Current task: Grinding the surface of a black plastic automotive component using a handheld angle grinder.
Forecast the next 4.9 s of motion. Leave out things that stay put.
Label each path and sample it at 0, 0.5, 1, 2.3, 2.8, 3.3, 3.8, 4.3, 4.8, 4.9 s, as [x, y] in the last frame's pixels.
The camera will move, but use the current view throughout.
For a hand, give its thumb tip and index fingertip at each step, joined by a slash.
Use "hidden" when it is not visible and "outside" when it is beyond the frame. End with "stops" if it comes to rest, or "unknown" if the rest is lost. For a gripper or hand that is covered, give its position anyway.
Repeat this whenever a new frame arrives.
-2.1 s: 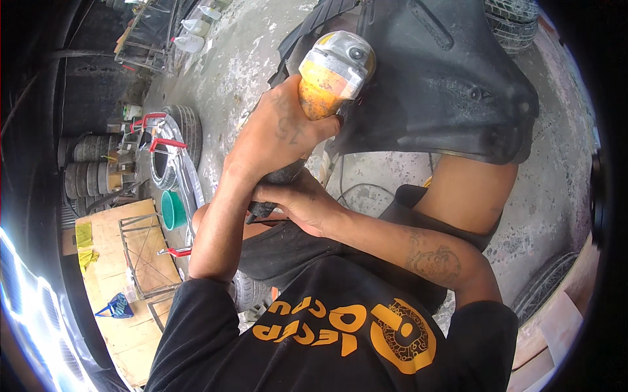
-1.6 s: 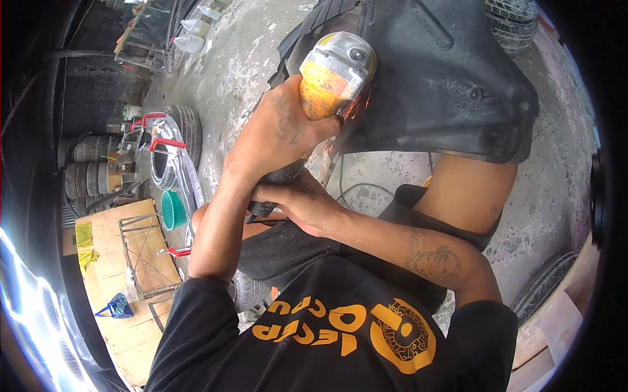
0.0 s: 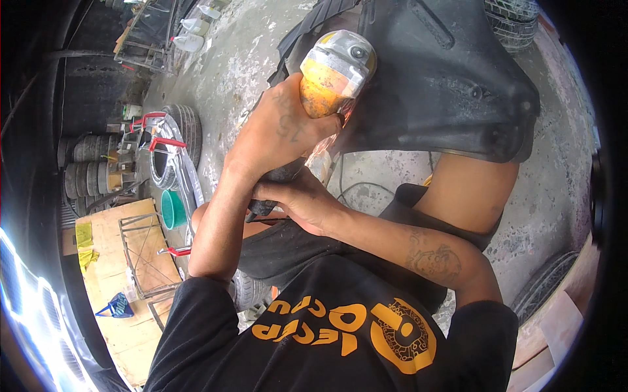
orange and silver angle grinder: [320, 99] [317, 99] [319, 100] [311, 99] [314, 101] [301, 119] [293, 138] [314, 127] [320, 118] [321, 119]
left hand: [334, 123]/[319, 101] [332, 122]/[318, 96] [333, 122]/[320, 98] [327, 121]/[311, 99] [329, 124]/[315, 98] [320, 139]/[300, 118] [310, 154]/[292, 127] [326, 148]/[307, 117] [332, 140]/[313, 111] [331, 140]/[312, 112]
right hand: [253, 189]/[249, 170] [250, 194]/[250, 160] [251, 191]/[249, 162] [249, 192]/[245, 174] [252, 192]/[248, 171] [251, 218]/[249, 185] [262, 236]/[260, 210] [260, 228]/[264, 190] [258, 215]/[262, 181] [257, 213]/[263, 178]

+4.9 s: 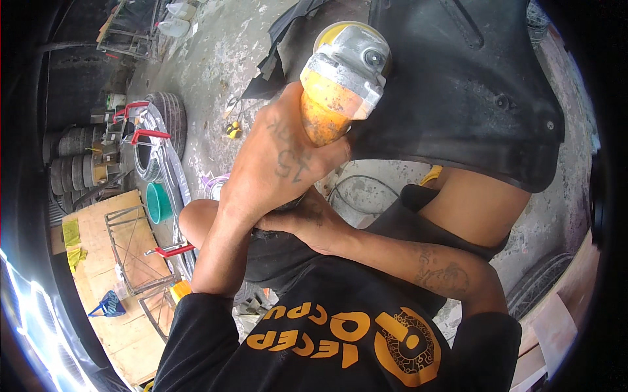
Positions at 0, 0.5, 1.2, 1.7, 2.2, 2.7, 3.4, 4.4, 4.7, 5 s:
orange and silver angle grinder: [327, 115] [328, 115] [328, 113] [330, 113] [327, 110] [329, 112] [329, 112] [272, 128] [242, 152] [250, 157]
left hand: [340, 142]/[316, 107] [340, 141]/[320, 106] [341, 141]/[323, 105] [339, 141]/[323, 103] [340, 137]/[317, 103] [343, 139]/[325, 100] [345, 138]/[326, 101] [301, 140]/[284, 124] [257, 154]/[259, 147] [256, 158]/[261, 148]
right hand: [252, 224]/[256, 180] [253, 224]/[256, 176] [255, 227]/[252, 183] [256, 222]/[255, 181] [254, 224]/[251, 187] [254, 223]/[254, 178] [256, 220]/[256, 180] [264, 226]/[263, 196] [271, 224]/[277, 191] [279, 222]/[294, 189]

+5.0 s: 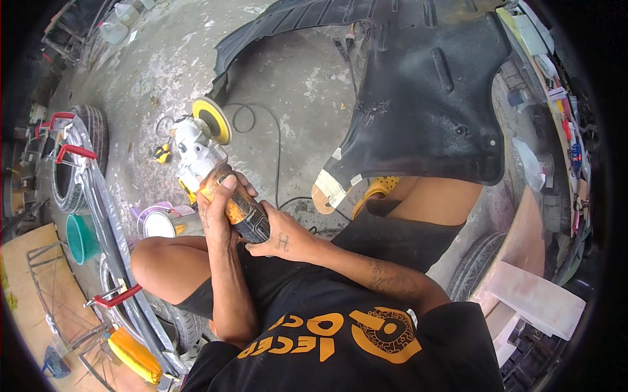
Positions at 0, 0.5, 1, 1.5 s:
left hand: [231, 180]/[232, 169] [228, 184]/[233, 170] [216, 187]/[227, 171] [221, 188]/[228, 171]
right hand: [247, 250]/[255, 214] [281, 259]/[262, 219] [274, 257]/[258, 216] [281, 252]/[265, 214]

